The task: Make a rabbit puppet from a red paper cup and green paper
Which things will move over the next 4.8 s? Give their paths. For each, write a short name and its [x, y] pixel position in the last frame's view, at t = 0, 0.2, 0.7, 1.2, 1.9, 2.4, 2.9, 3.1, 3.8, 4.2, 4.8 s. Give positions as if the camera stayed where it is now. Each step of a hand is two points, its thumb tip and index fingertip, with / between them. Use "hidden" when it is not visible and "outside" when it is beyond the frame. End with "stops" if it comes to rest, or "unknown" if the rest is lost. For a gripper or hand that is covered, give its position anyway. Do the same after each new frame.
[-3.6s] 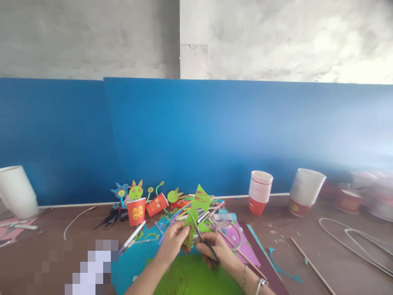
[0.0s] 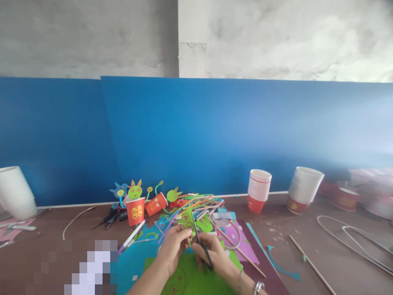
black-handled scissors: [199, 241] [200, 239] [201, 238] [202, 235] [198, 241] [198, 241] [198, 241] [198, 242] [199, 240] [204, 234] [199, 243]
green paper piece with drawn rabbit: [189, 222] [188, 222] [191, 225] [190, 225] [188, 223] [188, 224] [189, 224] [189, 224] [190, 226] [194, 230] [192, 230]
left hand: [193, 230]/[191, 235] [193, 230]/[191, 233] [195, 235]/[192, 237] [192, 231]/[190, 232] [186, 228]/[182, 231] [187, 225]/[183, 232] [189, 225]/[183, 233] [189, 226]/[185, 235] [190, 226]/[185, 235] [199, 235]/[194, 240] [192, 228]/[190, 234]
right hand: [190, 245]/[194, 250] [190, 245]/[195, 250] [191, 244]/[194, 246] [192, 239]/[198, 244] [190, 248]/[194, 249] [190, 248]/[196, 252] [189, 247]/[196, 252] [189, 246]/[195, 252] [189, 244]/[195, 250] [193, 236]/[198, 240] [189, 248]/[192, 247]

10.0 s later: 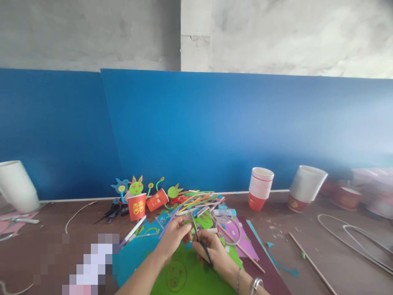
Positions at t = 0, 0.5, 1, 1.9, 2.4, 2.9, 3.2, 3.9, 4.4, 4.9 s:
left hand: [193, 223]/[193, 225] [193, 224]/[193, 228] [193, 225]/[191, 230] [193, 224]/[189, 231] [192, 225]/[187, 232] [192, 224]/[188, 230] [193, 226]/[189, 231] [193, 224]/[190, 227] [193, 225]/[191, 228] [194, 226]/[192, 230]

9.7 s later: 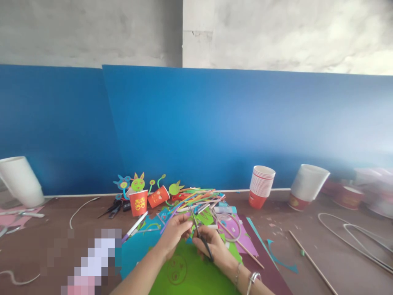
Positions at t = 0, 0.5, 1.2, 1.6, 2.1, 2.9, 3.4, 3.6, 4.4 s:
black-handled scissors: [199, 235] [199, 235] [199, 235] [199, 235] [199, 236] [199, 237] [199, 238] [199, 238] [209, 224]
right hand: [190, 241]/[195, 241] [189, 241]/[196, 242] [189, 240]/[196, 241] [189, 241]/[194, 241] [189, 242]/[196, 242] [189, 243]/[195, 242] [190, 244]/[196, 245] [190, 243]/[196, 245] [201, 223]/[204, 229]

